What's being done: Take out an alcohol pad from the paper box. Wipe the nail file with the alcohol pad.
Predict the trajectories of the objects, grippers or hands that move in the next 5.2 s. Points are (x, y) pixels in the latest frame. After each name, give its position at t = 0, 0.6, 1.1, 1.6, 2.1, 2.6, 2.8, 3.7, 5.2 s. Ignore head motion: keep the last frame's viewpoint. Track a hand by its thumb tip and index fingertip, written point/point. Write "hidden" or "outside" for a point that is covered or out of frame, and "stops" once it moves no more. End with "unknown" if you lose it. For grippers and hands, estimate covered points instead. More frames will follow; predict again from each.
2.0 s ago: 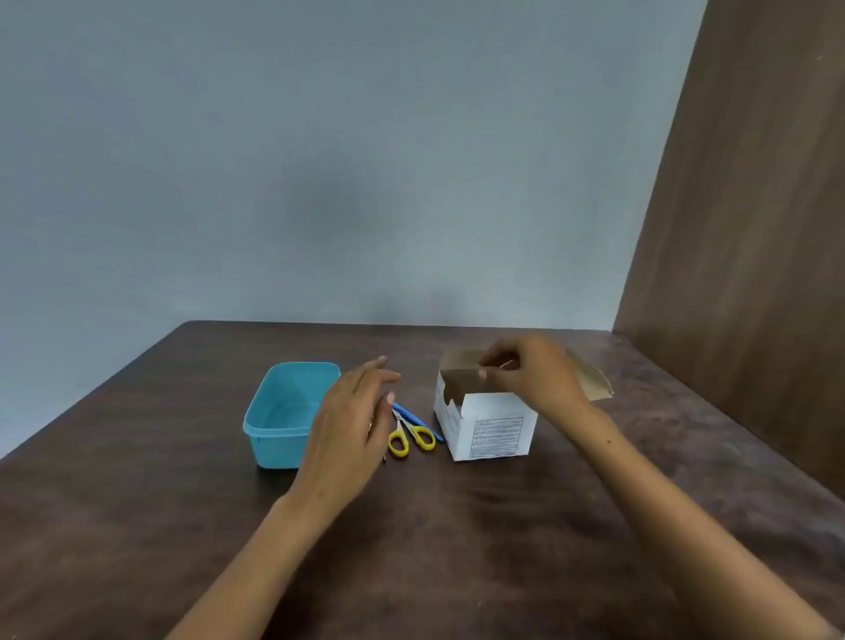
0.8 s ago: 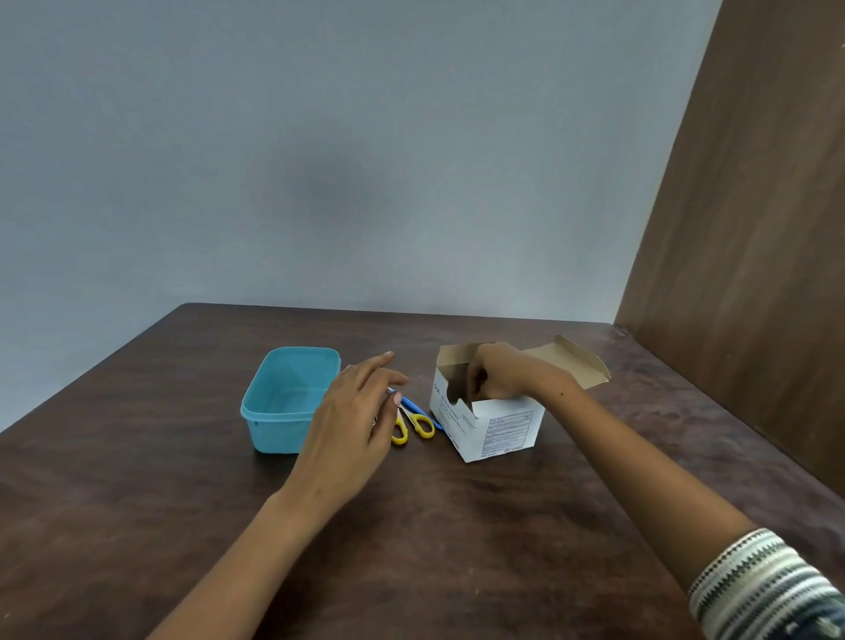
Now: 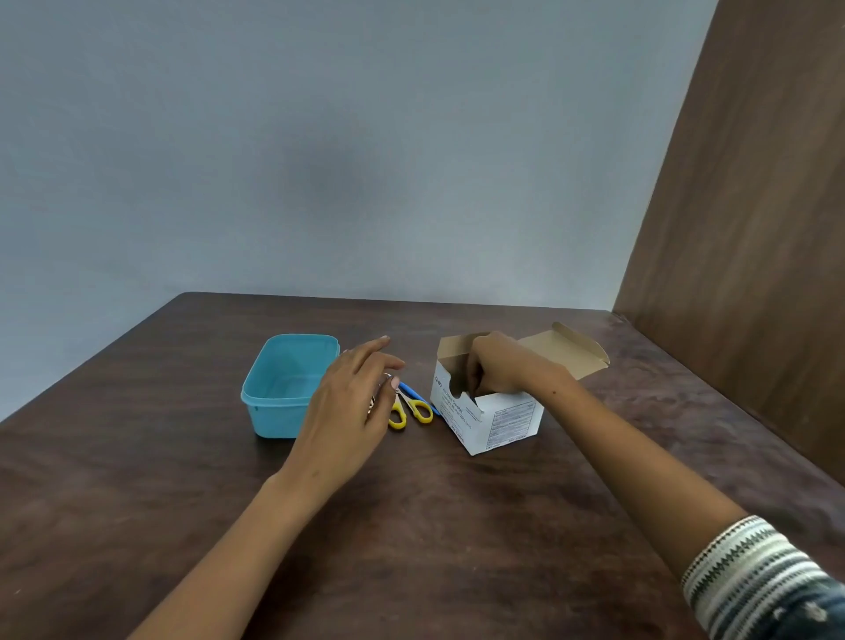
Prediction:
white alcohol pad: hidden (477, 359) (483, 357) (446, 334) (387, 386) (389, 396) (389, 402) (387, 398) (396, 368)
blue-handled nail file: hidden hidden hidden (348, 414) (348, 414) hidden hidden hidden (408, 356)
left hand: (393, 380)/(401, 366) (395, 378)/(402, 363) (382, 376)/(389, 363) (360, 391)/(363, 368) (346, 387)/(355, 373) (358, 417)/(358, 418) (357, 426)/(356, 419) (341, 418)/(352, 417) (394, 383)/(381, 366)
right hand: (477, 387)/(469, 393) (491, 352)/(483, 353) (490, 360)/(484, 356) (454, 344)/(449, 341) (395, 398)/(387, 395) (396, 412)/(388, 410) (394, 416)/(385, 414) (395, 412)/(389, 407) (397, 376)/(394, 370)

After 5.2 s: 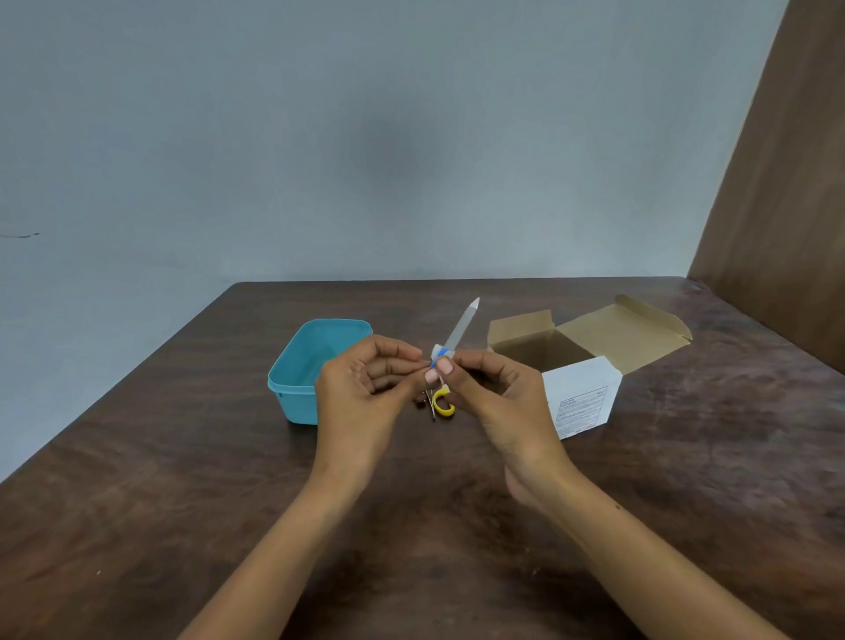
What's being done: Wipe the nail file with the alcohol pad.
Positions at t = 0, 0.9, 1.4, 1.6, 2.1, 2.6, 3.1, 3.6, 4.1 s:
white alcohol pad: (440, 354) (444, 358) (446, 363) (448, 370) (433, 409) (436, 409) (438, 411) (434, 391) (432, 400)
blue-handled nail file: (453, 340) (456, 340) (458, 345) (450, 355) (422, 365) stops
left hand: (439, 371)/(423, 353) (451, 381)/(401, 354) (456, 385)/(417, 367) (443, 358)/(428, 360) (433, 359)/(434, 367) (425, 357)/(431, 365) (433, 364)/(441, 371) (435, 365)/(442, 364) (430, 355)/(438, 363)
right hand: (442, 362)/(438, 356) (444, 365)/(437, 370) (446, 370)/(437, 367) (438, 380)/(441, 371) (424, 419)/(424, 407) (421, 406)/(425, 402) (424, 401)/(426, 400) (426, 403)/(430, 378) (422, 418)/(445, 384)

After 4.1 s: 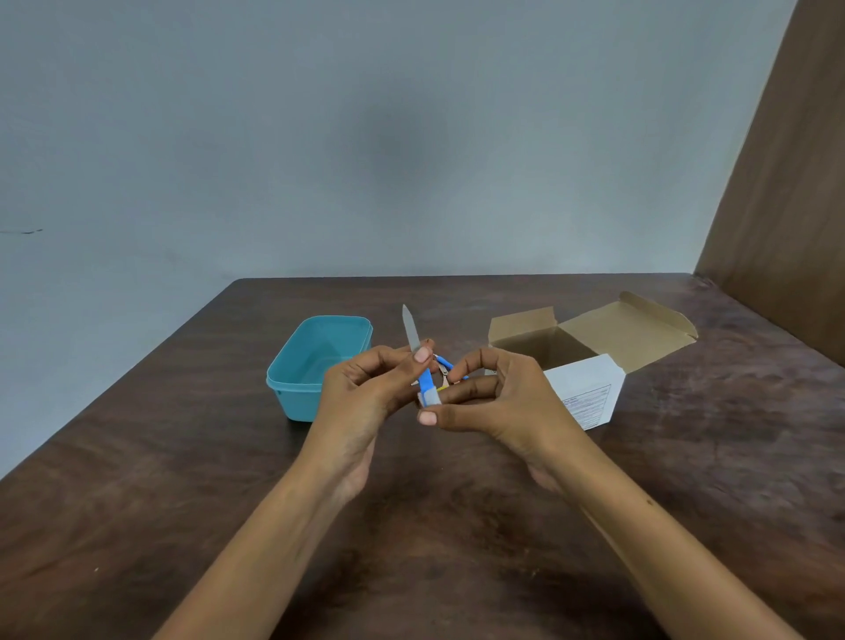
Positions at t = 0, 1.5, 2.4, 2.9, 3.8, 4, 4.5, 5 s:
white alcohol pad: (430, 399) (456, 356) (458, 350) (469, 352) (462, 352) (482, 334) (472, 338) (467, 347)
blue-handled nail file: (420, 359) (449, 349) (447, 359) (451, 359) (450, 364) (455, 363) (447, 340) (455, 345)
left hand: (428, 354)/(436, 361) (441, 378)/(425, 355) (441, 378)/(425, 362) (444, 380)/(426, 362) (444, 382)/(426, 364) (444, 385)/(425, 370) (435, 368)/(415, 355) (442, 372)/(422, 357)
right hand: (420, 417)/(444, 383) (461, 357)/(466, 342) (475, 355)/(460, 342) (481, 348)/(469, 342) (477, 353)/(465, 343) (504, 341)/(484, 329) (482, 339)/(477, 323) (468, 346)/(474, 334)

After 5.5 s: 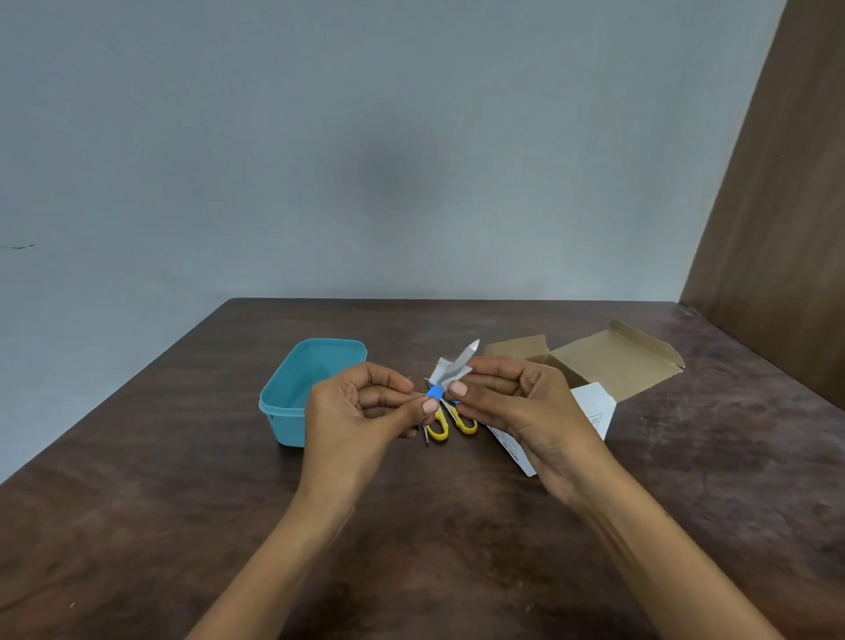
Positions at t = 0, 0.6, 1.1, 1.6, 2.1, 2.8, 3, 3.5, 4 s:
white alcohol pad: (448, 372) (458, 372) (466, 365) (462, 371) (485, 354) (473, 350) (482, 343) (470, 358) (459, 381)
blue-handled nail file: (446, 379) (454, 384) (453, 384) (455, 380) (451, 379) (452, 381) (455, 384) (400, 376) (336, 374)
left hand: (437, 403)/(413, 389) (442, 407)/(421, 393) (444, 408)/(421, 389) (439, 407)/(418, 389) (437, 406)/(417, 391) (440, 409)/(412, 393) (439, 413)/(411, 397) (378, 396)/(349, 380) (326, 386)/(300, 373)
right hand: (453, 393)/(455, 365) (446, 385)/(475, 352) (475, 353)/(509, 328) (473, 363)/(508, 329) (493, 344)/(529, 327) (490, 348)/(511, 327) (500, 342)/(519, 317) (485, 350)/(503, 343) (470, 371)/(474, 368)

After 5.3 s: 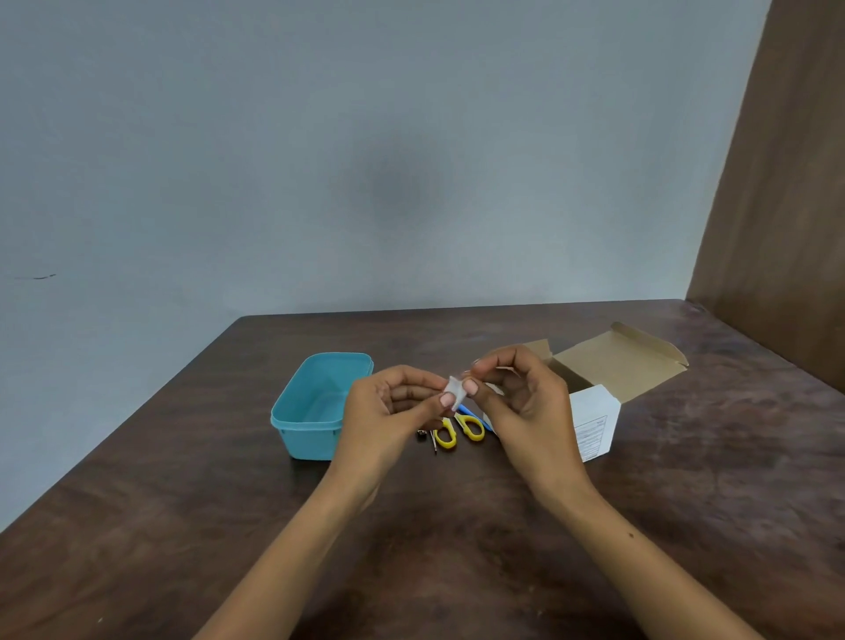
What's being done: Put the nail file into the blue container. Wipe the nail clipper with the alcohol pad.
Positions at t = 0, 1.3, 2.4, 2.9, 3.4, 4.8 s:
white alcohol pad: (454, 392) (460, 398) (468, 373) (440, 398) (443, 385) (448, 387)
metal nail clipper: (422, 434) (423, 442) (444, 392) (439, 401) (438, 402) (441, 412)
left hand: (451, 398)/(445, 384) (412, 419)/(426, 416) (440, 409)/(442, 392) (446, 426)/(443, 397) (445, 430)/(442, 397) (447, 433)/(444, 401)
right hand: (464, 381)/(475, 369) (476, 394)/(464, 387) (481, 379)/(476, 369) (453, 411)/(434, 398) (456, 404)/(440, 383) (458, 404)/(444, 391)

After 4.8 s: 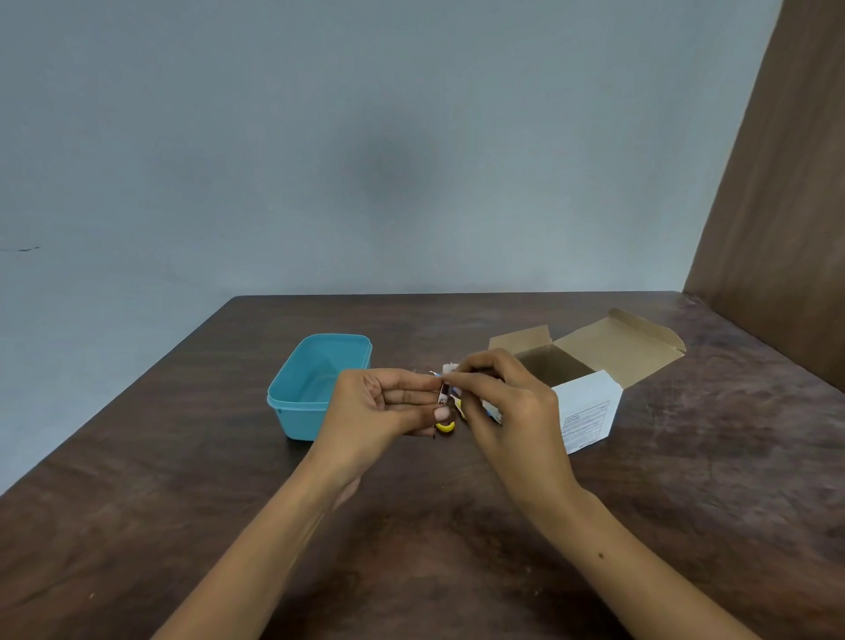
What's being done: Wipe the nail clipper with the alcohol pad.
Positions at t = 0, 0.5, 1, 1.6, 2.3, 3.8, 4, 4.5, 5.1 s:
white alcohol pad: (450, 369) (440, 369) (458, 384) (456, 370) (469, 359) (448, 364) (463, 359) (454, 392) (453, 396)
metal nail clipper: (445, 393) (438, 392) (446, 385) (456, 366) (451, 369) (443, 373) (445, 369) (435, 377) (430, 375)
left hand: (448, 415)/(446, 384) (443, 409)/(442, 379) (441, 391)/(447, 378) (440, 383)/(449, 366) (435, 379)/(446, 370) (433, 370)/(443, 366) (429, 364)/(438, 365) (443, 387)/(439, 362) (434, 382)/(430, 354)
right hand: (460, 387)/(446, 373) (454, 399)/(435, 373) (451, 390)/(446, 377) (450, 381)/(473, 357) (474, 367)/(492, 346) (457, 377)/(451, 366) (472, 375)/(464, 358) (459, 391)/(457, 390) (448, 393)/(449, 390)

